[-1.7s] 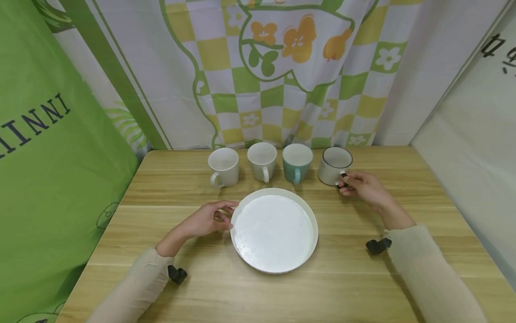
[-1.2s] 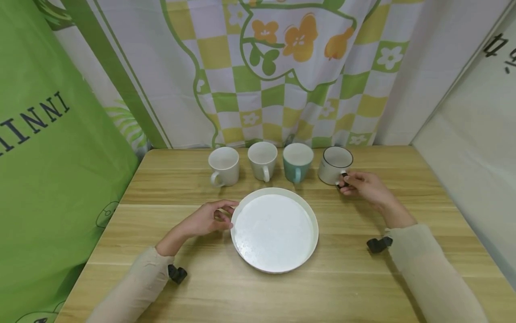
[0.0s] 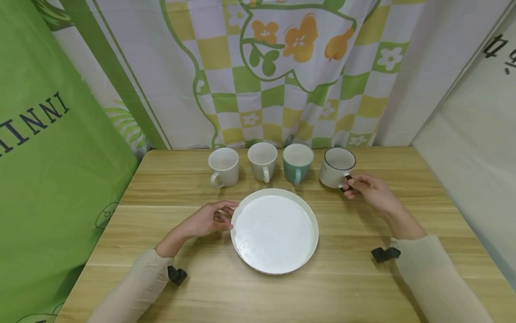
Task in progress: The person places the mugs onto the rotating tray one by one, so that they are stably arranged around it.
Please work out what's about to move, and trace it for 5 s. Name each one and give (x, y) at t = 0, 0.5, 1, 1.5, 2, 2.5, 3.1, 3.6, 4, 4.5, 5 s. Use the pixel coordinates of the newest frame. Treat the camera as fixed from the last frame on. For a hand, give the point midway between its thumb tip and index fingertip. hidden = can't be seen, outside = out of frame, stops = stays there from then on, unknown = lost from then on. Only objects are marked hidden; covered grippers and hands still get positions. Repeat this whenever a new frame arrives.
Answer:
white mug with black rim and handle: (337, 168) (337, 167) (335, 168) (329, 171) (316, 174) (304, 180) (290, 187) (278, 195) (269, 198) (260, 202) (255, 203)
right hand: (350, 182) (350, 183) (349, 186) (347, 188) (336, 192) (326, 198) (313, 204) (302, 209) (292, 212) (284, 215) (278, 216)

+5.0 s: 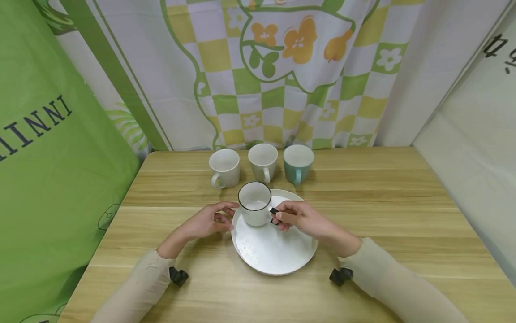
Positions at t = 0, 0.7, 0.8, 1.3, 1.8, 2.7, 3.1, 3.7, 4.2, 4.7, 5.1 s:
right hand: (279, 216) (279, 213) (279, 212) (283, 202) (287, 202) (290, 196) (288, 196) (287, 195) (290, 193) (295, 190) (299, 187)

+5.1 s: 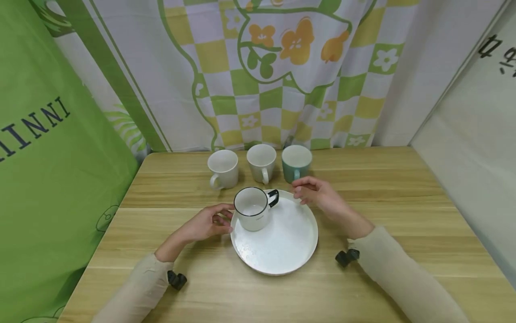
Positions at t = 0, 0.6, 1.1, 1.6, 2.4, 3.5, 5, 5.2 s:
right hand: (298, 187) (304, 182) (305, 180) (303, 180) (311, 178) stops

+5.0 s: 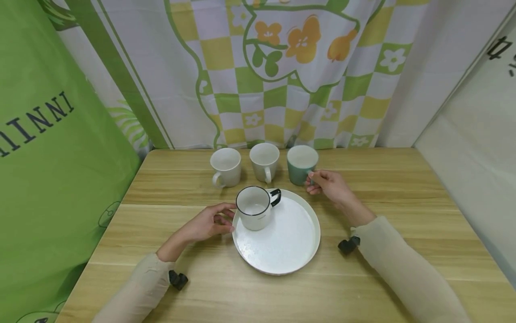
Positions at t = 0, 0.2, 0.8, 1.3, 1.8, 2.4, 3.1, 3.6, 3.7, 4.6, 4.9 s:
teal mug with white interior: (302, 165) (303, 165) (305, 165) (306, 169) (306, 176) (305, 188) (297, 200) (294, 203) (294, 204) (290, 205) (289, 205)
right hand: (311, 177) (311, 177) (315, 179) (318, 185) (321, 193) (325, 206) (320, 218) (317, 221) (317, 221) (315, 211) (315, 204)

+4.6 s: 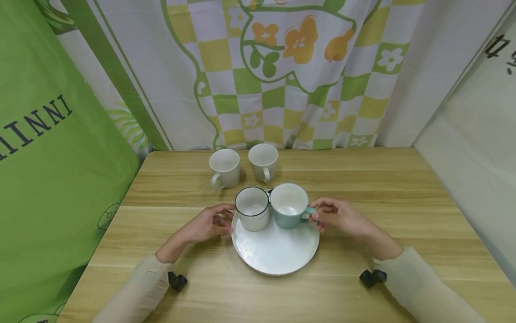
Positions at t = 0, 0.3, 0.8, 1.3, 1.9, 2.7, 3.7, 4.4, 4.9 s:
left hand: (239, 219) (239, 219) (239, 219) (239, 219) (239, 219) (239, 217) (230, 203) (218, 190) (215, 185)
right hand: (314, 211) (314, 204) (314, 198) (313, 194) (312, 192) (315, 193) (323, 204) (322, 213) (321, 217)

